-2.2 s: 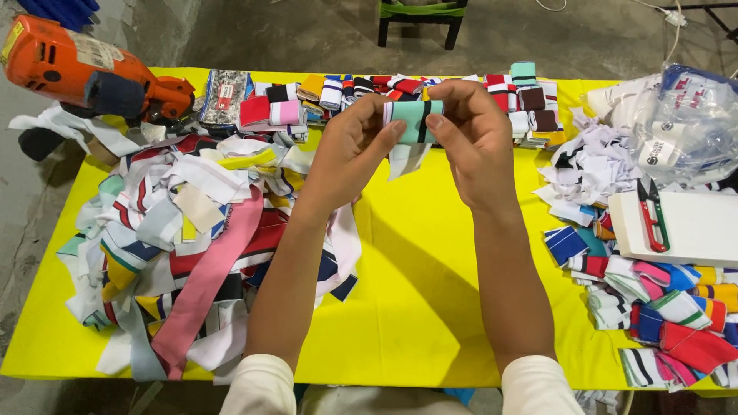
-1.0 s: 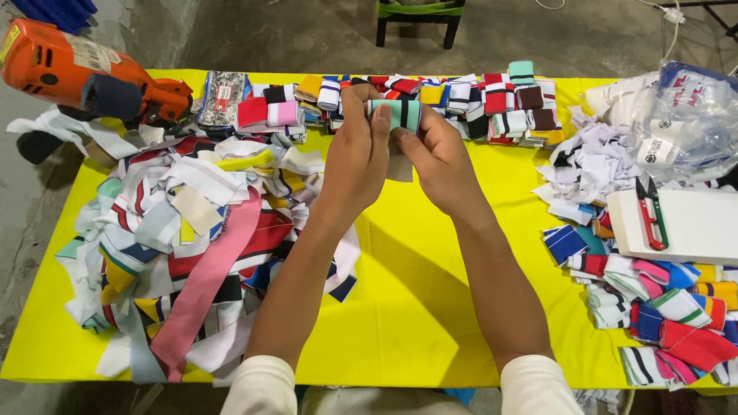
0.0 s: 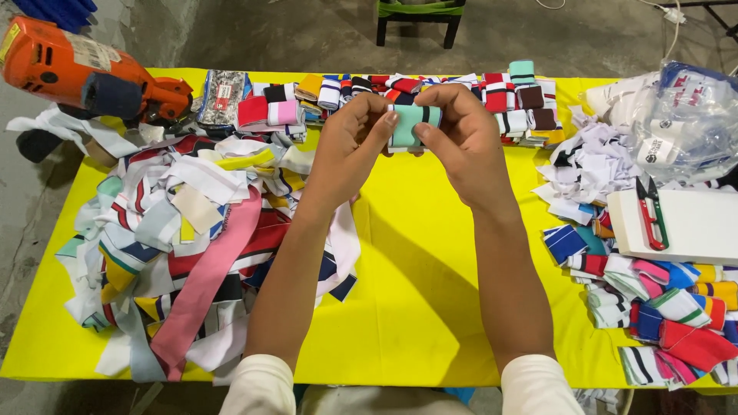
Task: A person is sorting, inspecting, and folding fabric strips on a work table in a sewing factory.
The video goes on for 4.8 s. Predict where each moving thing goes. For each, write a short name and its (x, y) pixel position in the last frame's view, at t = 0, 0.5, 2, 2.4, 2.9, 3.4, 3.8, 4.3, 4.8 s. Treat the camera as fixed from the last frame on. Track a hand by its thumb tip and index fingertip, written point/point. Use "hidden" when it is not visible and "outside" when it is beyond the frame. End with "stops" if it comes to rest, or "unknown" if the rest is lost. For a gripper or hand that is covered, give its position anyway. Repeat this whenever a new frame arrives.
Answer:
mint green fabric strip with black stripe: (412, 124) (403, 119) (400, 127) (393, 125) (400, 123) (408, 121) (575, 71) (575, 123) (560, 130)
left hand: (392, 114)/(397, 111) (393, 114)/(398, 108) (396, 115)/(398, 111) (391, 111)/(393, 105) (400, 118)/(400, 106) (403, 119)/(399, 100) (419, 148)/(422, 121) (419, 180)/(423, 152) (415, 178)/(416, 151)
right hand: (420, 128)/(418, 106) (417, 123)/(417, 102) (416, 113)/(405, 114) (409, 121)/(401, 116) (415, 117)/(405, 117) (415, 113)/(413, 110) (585, 68)/(582, 74) (589, 119)/(583, 115) (568, 119)/(551, 117)

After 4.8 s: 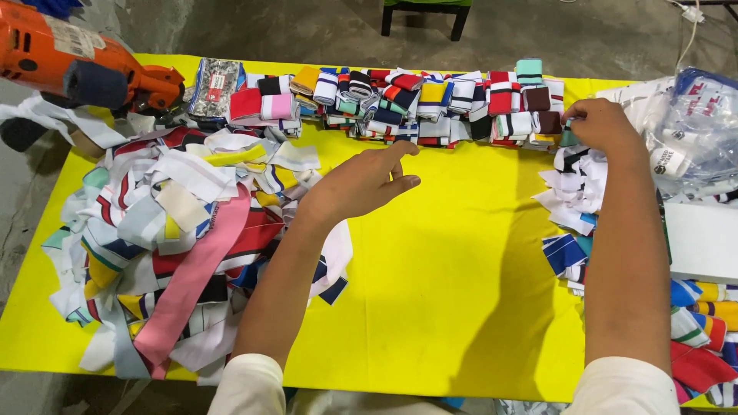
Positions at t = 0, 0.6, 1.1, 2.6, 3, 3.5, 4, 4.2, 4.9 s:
pink and white fabric strip: (337, 249) (337, 249) (337, 249) (323, 257) (434, 208) (423, 201) (434, 196) (447, 192) (442, 196)
left hand: (415, 183)/(418, 154) (413, 186)/(414, 157) (408, 184)/(408, 154) (370, 207)/(370, 224) (366, 228)/(380, 218) (366, 208)/(384, 177) (372, 215)/(394, 190) (377, 216)/(398, 195) (406, 226)/(409, 193)
right hand: (580, 122)/(562, 119) (580, 120)/(564, 113) (572, 111)/(572, 101) (393, 204)/(392, 212) (540, 162)/(531, 177) (400, 222)/(392, 202) (401, 225)/(392, 226) (433, 203)/(413, 219) (393, 227)/(395, 215)

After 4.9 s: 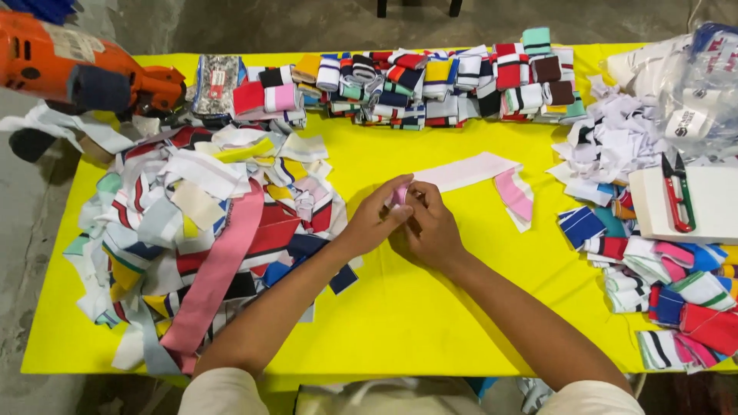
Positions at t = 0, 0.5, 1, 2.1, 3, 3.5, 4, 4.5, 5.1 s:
pink and white fabric strip: (447, 176) (457, 174) (452, 171) (456, 172) (456, 170) (457, 171) (454, 170) (453, 170) (461, 169)
left hand: (412, 210)/(414, 178) (406, 188)/(413, 165) (404, 183)/(406, 175) (406, 192)/(409, 187) stops
right hand: (400, 212)/(401, 201) (412, 206)/(412, 185) (415, 192)/(420, 176) (422, 192)/(415, 192) (420, 196)/(416, 187) (421, 195)/(417, 184) (420, 195)/(415, 184) (420, 194)/(417, 189) (424, 189)/(420, 186)

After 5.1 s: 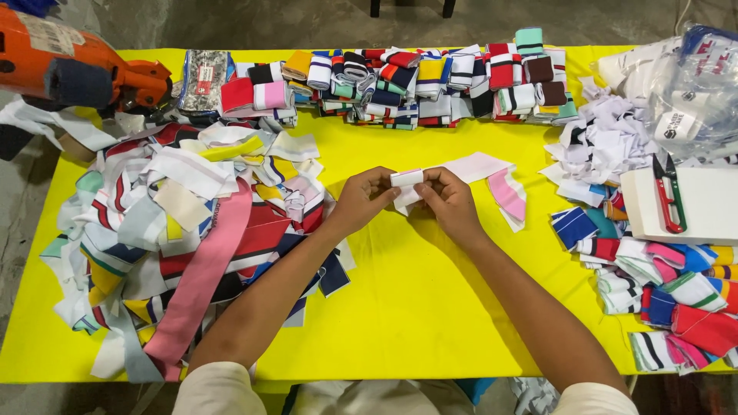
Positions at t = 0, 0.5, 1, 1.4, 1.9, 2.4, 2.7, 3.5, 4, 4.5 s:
pink and white fabric strip: (455, 168) (455, 168) (460, 168) (455, 169) (459, 170) (461, 169) (463, 170) (390, 200) (362, 234) (382, 216)
left hand: (395, 193)/(401, 182) (391, 193)/(405, 189) (400, 193)/(406, 186) (402, 191)/(403, 188) (398, 185)/(400, 177) (390, 186)/(401, 184) (399, 191)/(402, 176) (366, 157)/(368, 151) (338, 138)/(333, 133) (334, 139)/(328, 135)
right hand: (418, 188)/(414, 185) (430, 187)/(417, 185) (416, 189)/(416, 175) (413, 190)/(408, 185) (413, 186)/(408, 180) (426, 179)/(413, 180) (413, 187)/(408, 179) (387, 222)/(389, 225) (366, 323)/(361, 334) (429, 301)/(423, 309)

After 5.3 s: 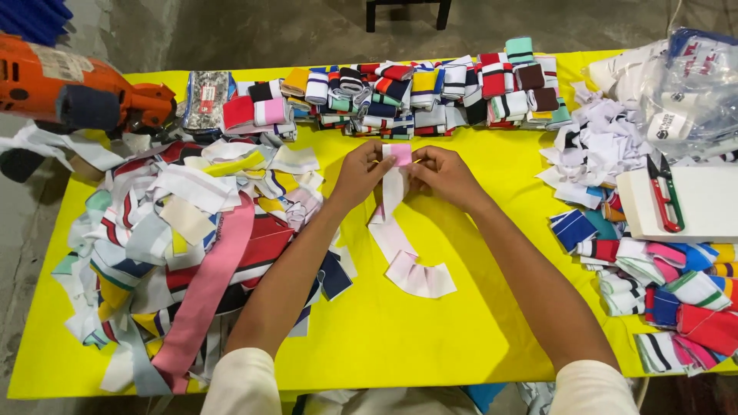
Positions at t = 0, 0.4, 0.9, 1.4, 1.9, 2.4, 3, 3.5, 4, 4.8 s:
right hand: (410, 163)/(407, 156) (405, 163)/(405, 158) (413, 161)/(409, 156) (413, 160)/(408, 153) (422, 160)/(411, 155) (413, 152)/(412, 139) (405, 160)/(401, 161) (402, 163)/(399, 164) (404, 160)/(399, 165) (399, 166)/(397, 176)

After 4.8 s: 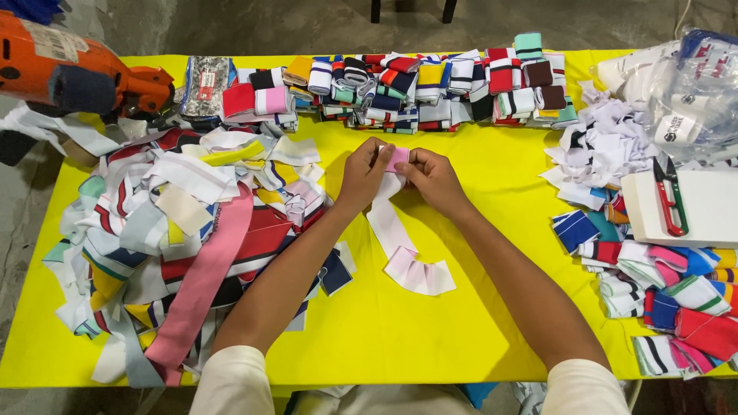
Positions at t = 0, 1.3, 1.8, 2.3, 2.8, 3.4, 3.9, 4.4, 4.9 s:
pink and white fabric strip: (383, 214) (384, 211) (383, 210) (386, 210) (392, 213) (388, 212) (395, 212) (399, 215) (401, 215)
left hand: (389, 142)/(394, 151) (395, 151)/(396, 146) (397, 148)/(398, 146) (385, 155)/(397, 146) (400, 157)/(403, 147) (394, 151)/(397, 147) (393, 151)/(396, 145) (389, 156)/(400, 153) (394, 151)/(400, 150)
right hand: (402, 162)/(399, 172) (409, 156)/(403, 155) (407, 157)/(405, 153) (413, 156)/(406, 150) (409, 157)/(406, 147) (405, 159)/(401, 154) (411, 158)/(407, 149) (420, 155)/(409, 150) (408, 157)/(408, 145)

